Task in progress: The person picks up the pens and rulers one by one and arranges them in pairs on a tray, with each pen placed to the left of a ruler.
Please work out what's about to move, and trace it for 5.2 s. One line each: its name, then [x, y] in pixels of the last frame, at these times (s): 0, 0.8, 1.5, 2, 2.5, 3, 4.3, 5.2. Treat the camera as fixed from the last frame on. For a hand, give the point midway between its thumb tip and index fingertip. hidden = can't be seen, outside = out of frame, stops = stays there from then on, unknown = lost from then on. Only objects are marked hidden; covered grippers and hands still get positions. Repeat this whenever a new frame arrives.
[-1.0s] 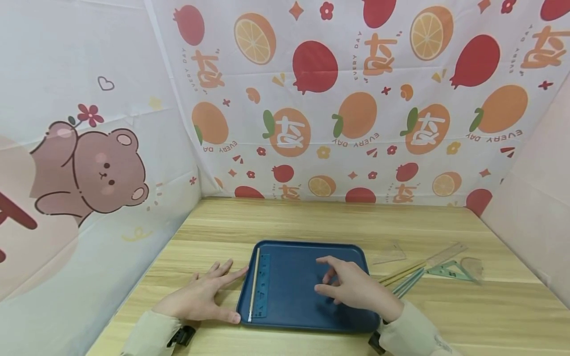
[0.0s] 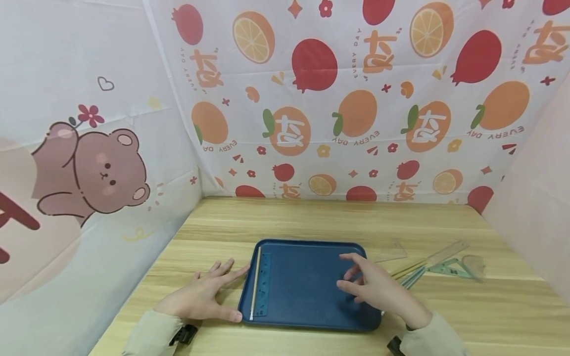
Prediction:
right hand: [324, 272] [343, 271] [357, 268] [369, 263] [390, 255] [407, 252] [406, 271] [399, 284]

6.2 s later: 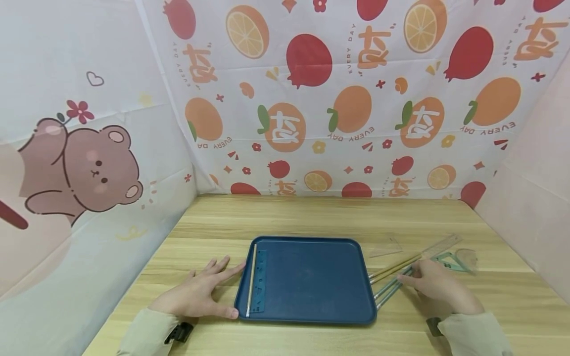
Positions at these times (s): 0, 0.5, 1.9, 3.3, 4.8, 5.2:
teal pencil: [396, 287] [397, 288] [409, 292] [426, 299] [428, 281] [425, 276]
right hand: [392, 283] [391, 282] [398, 281] [405, 276] [401, 269] [397, 262]

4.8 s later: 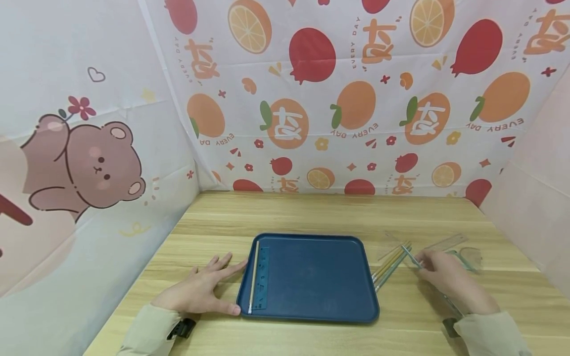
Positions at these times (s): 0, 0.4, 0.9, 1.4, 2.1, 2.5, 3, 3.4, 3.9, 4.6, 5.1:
teal pencil: [431, 280] [429, 275] [427, 268] [422, 261] [414, 259] [409, 257] [398, 255] [390, 254] [374, 251] [353, 253] [337, 252]
right hand: [404, 268] [400, 261] [400, 252] [398, 245] [391, 241] [386, 240] [378, 236] [370, 233] [353, 233] [333, 234] [317, 233]

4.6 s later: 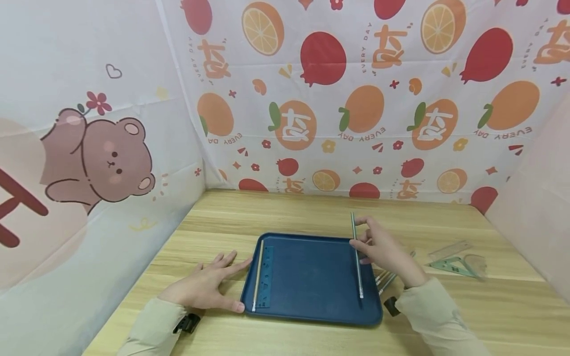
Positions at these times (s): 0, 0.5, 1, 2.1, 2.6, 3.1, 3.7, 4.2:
teal pencil: [357, 254] [342, 254] [325, 256] [305, 261] [300, 264] [295, 265] [289, 269] [284, 270]
right hand: [338, 235] [322, 233] [307, 236] [286, 241] [280, 243] [275, 244] [269, 245] [264, 247]

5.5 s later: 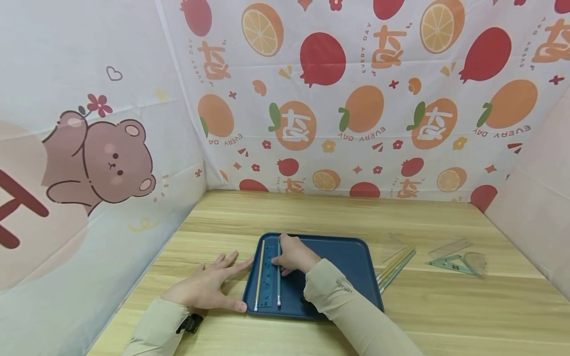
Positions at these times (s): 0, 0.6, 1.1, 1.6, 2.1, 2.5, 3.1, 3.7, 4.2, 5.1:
right hand: [259, 249] [259, 252] [259, 253] [257, 256] [256, 251] [256, 251] [275, 242] [292, 240] [311, 236] [352, 227]

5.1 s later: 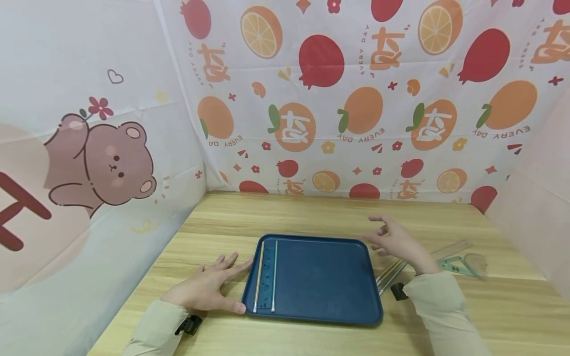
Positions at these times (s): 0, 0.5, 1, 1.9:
right hand: [351, 227] [369, 224] [383, 224] [420, 227]

